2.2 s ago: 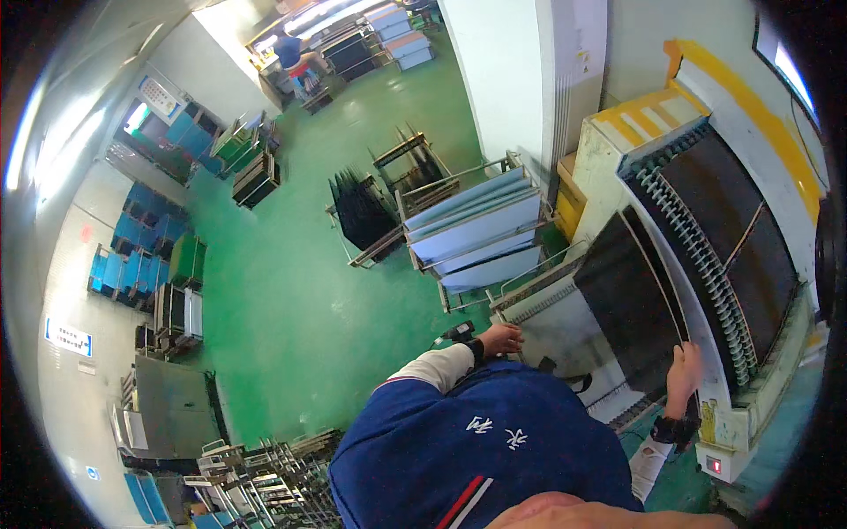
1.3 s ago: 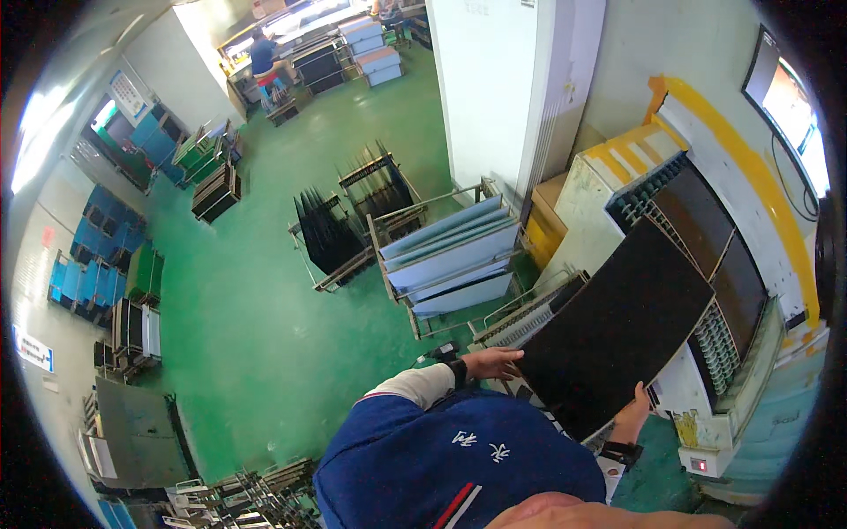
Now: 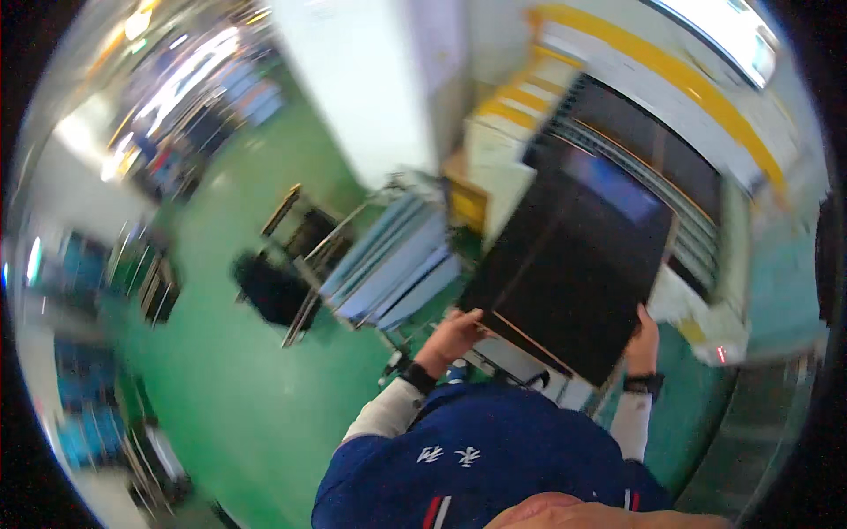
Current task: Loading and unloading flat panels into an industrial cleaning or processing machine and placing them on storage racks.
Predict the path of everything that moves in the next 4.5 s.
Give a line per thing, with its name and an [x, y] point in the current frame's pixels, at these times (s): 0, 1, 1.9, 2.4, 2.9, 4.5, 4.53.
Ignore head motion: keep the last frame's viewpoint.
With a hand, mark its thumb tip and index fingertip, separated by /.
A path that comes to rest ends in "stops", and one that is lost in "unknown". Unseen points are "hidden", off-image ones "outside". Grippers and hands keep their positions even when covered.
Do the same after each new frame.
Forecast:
glossy black panel: [549, 258] [597, 206] [619, 189] [624, 181] [622, 174] [621, 147] [621, 147]
glossy black panel: [606, 278] [685, 269] [710, 252] [709, 242] [711, 233] [710, 210] [710, 210]
left hand: [473, 316]/[481, 319] [488, 249]/[498, 243] [513, 216]/[521, 214] [521, 204]/[529, 203] [523, 195]/[528, 195] [467, 315]/[472, 313] [466, 320]/[470, 318]
right hand: [632, 316]/[635, 302] [669, 360]/[663, 349] [679, 325]/[674, 317] [680, 314]/[678, 307] [684, 303]/[681, 296] [599, 287]/[604, 279] [598, 287]/[604, 277]

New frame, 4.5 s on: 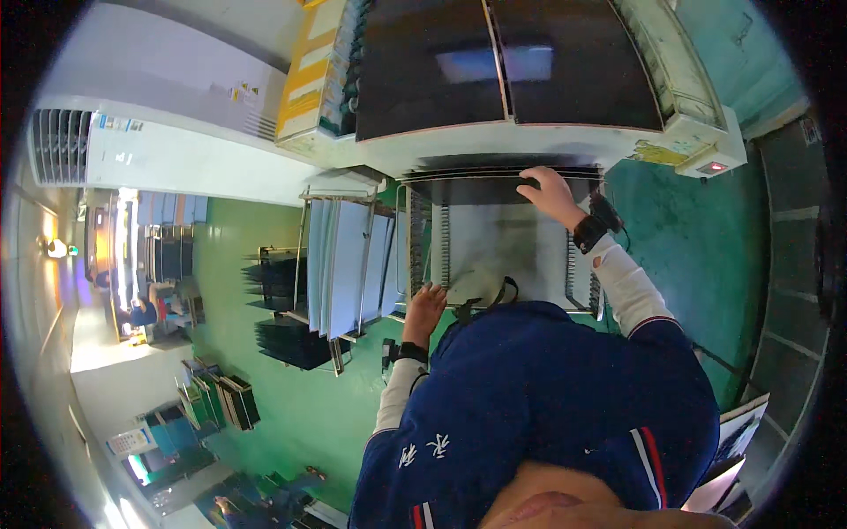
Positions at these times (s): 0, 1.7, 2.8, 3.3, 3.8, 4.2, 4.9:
glossy black panel: [496, 189] [496, 197] [509, 190] [488, 206] [484, 218] [493, 160] [517, 127]
glossy black panel: hidden [496, 183] [525, 182] [507, 196] [511, 203] [589, 141] [626, 124]
left hand: [424, 289]/[432, 281] [457, 308]/[459, 303] [473, 290]/[484, 279] [449, 295]/[454, 291] [433, 304]/[434, 303] [430, 269]/[437, 258] [426, 233]/[430, 222]
right hand: [524, 190]/[527, 173] [551, 189]/[558, 187] [580, 221]/[574, 223] [564, 224]/[549, 224] [577, 228]/[559, 229] [599, 222]/[582, 220] [666, 192]/[643, 186]

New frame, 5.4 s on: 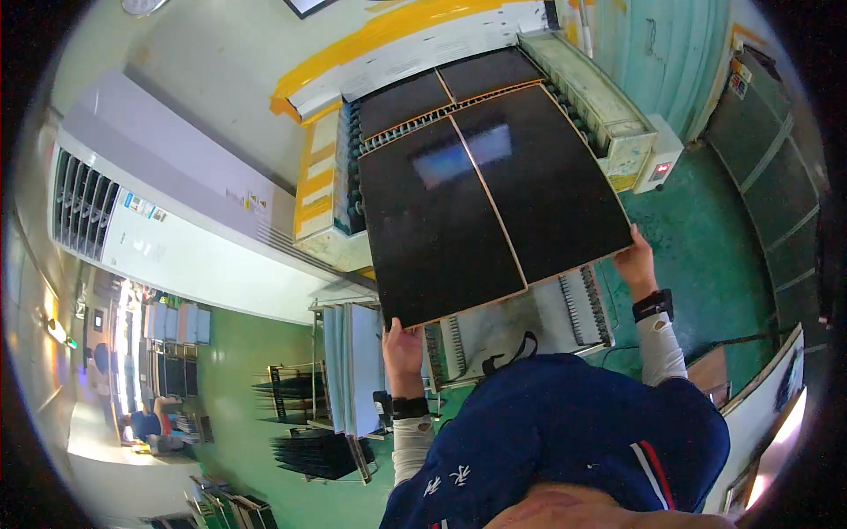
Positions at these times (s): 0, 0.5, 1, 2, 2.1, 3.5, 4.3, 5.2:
glossy black panel: [437, 218] [437, 201] [433, 183] [426, 162] [427, 162] [408, 139] stops
glossy black panel: [543, 183] [545, 164] [541, 148] [529, 127] [530, 127] [528, 111] [508, 105] [508, 105]
glossy black panel: hidden hidden hidden hidden hidden [498, 224] [498, 224] [488, 253]
left hand: [396, 321]/[398, 311] [396, 300]/[398, 291] [389, 282]/[391, 273] [385, 250]/[387, 244] [385, 249]/[386, 243] [400, 254]/[401, 246] [456, 354]/[458, 349] [477, 380]/[478, 377]
right hand: [631, 226]/[616, 222] [599, 223]/[593, 223] [597, 205]/[591, 202] [586, 179]/[583, 177] [586, 178]/[582, 176] [580, 158]/[578, 166] [528, 202]/[527, 208] [501, 250]/[506, 246]

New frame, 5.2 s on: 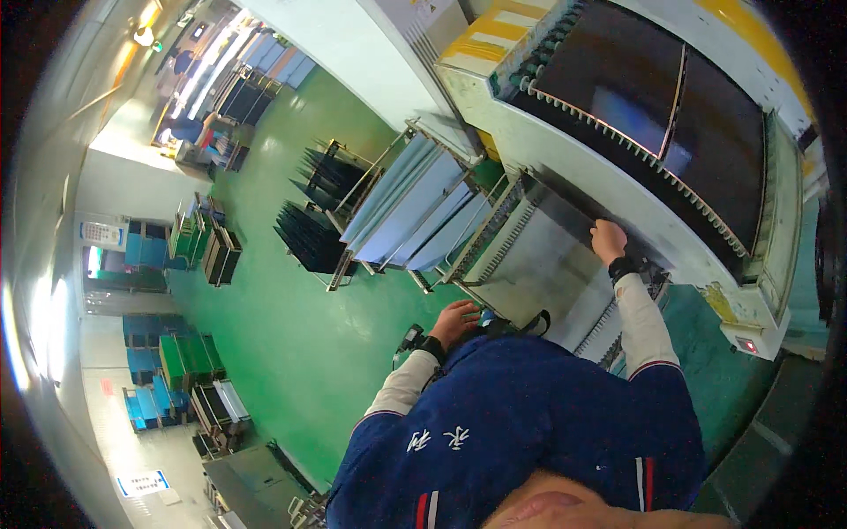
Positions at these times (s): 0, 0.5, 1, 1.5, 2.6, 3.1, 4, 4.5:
glossy black panel: [582, 225] [588, 232] [654, 184] [633, 208] [648, 167] [646, 158] [640, 140] [617, 116]
left hand: [470, 305]/[473, 301] [484, 302]/[478, 308] [479, 297]/[470, 302] [473, 298]/[466, 301] [480, 300]/[470, 306] [482, 300]/[475, 307] [475, 298]/[477, 306] [467, 310]/[470, 319]
right hand: [592, 231]/[598, 233] [599, 241]/[605, 241] [661, 260]/[660, 251] [625, 267]/[625, 265] [633, 215]/[614, 221] [636, 204]/[619, 210] [641, 181]/[625, 188] [564, 194]/[558, 200]

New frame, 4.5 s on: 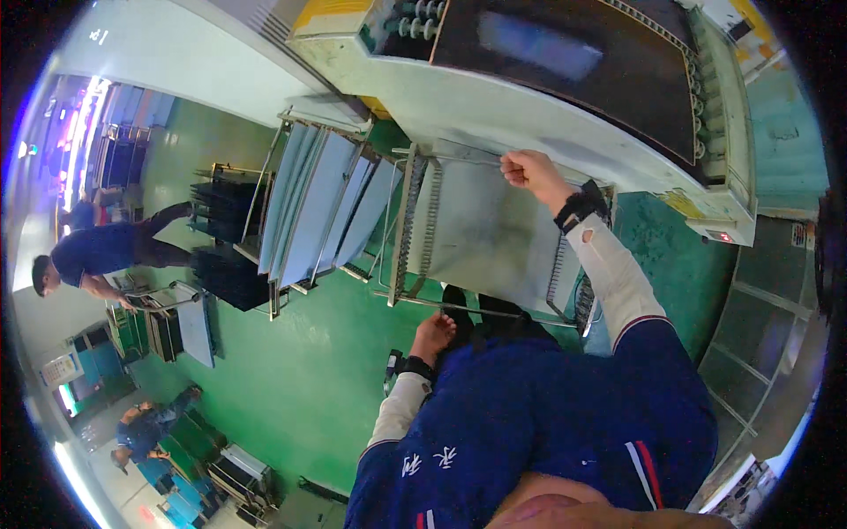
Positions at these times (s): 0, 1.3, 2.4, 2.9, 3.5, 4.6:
slotted metal panel rack: [495, 238] [467, 239] [489, 284] [468, 313] [344, 414] [276, 432]
left hand: [437, 310]/[444, 319] [378, 258]/[368, 250] [393, 333]/[392, 329] [382, 406]/[386, 400] [340, 488]/[349, 483] [290, 491]/[297, 490]
right hand: [512, 151]/[506, 160] [452, 159]/[452, 161] [608, 286]/[607, 274] [524, 286]/[522, 268] [359, 362]/[360, 347] [248, 372]/[257, 372]

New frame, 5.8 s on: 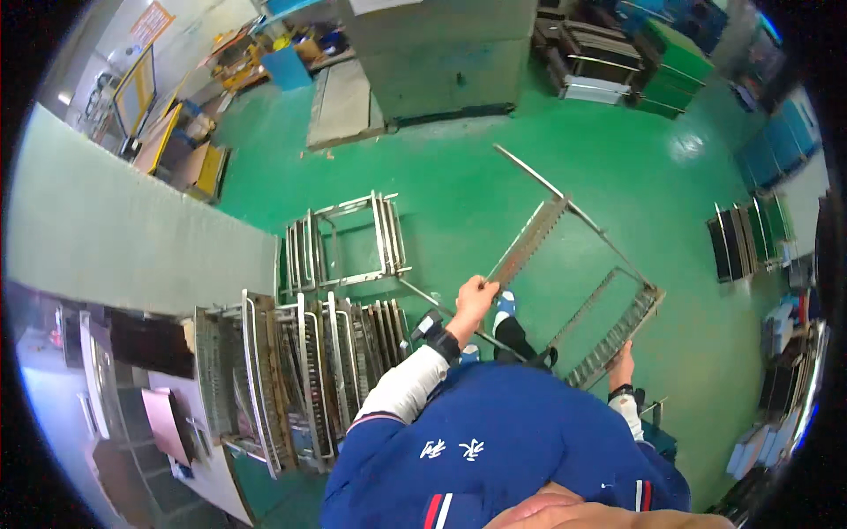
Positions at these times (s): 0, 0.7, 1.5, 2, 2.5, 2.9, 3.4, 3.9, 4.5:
slotted metal panel rack: [562, 291] [482, 197] [348, 213] [335, 217] [340, 213] [340, 213] [340, 213] [340, 213] hidden
left hand: [496, 284]/[488, 292] [405, 188]/[407, 199] [291, 221]/[293, 232] [282, 225]/[285, 231] [323, 214]/[321, 220] [364, 208]/[365, 215] [422, 232]/[415, 234] [529, 206]/[522, 208] [584, 186]/[579, 187]
right hand: [631, 343]/[620, 354] [545, 168]/[550, 181] [367, 168]/[377, 175] [350, 181]/[360, 189] [371, 190]/[378, 196] [429, 192]/[435, 197] [533, 287]/[531, 292] [529, 333]/[534, 328] [548, 304]/[536, 304]

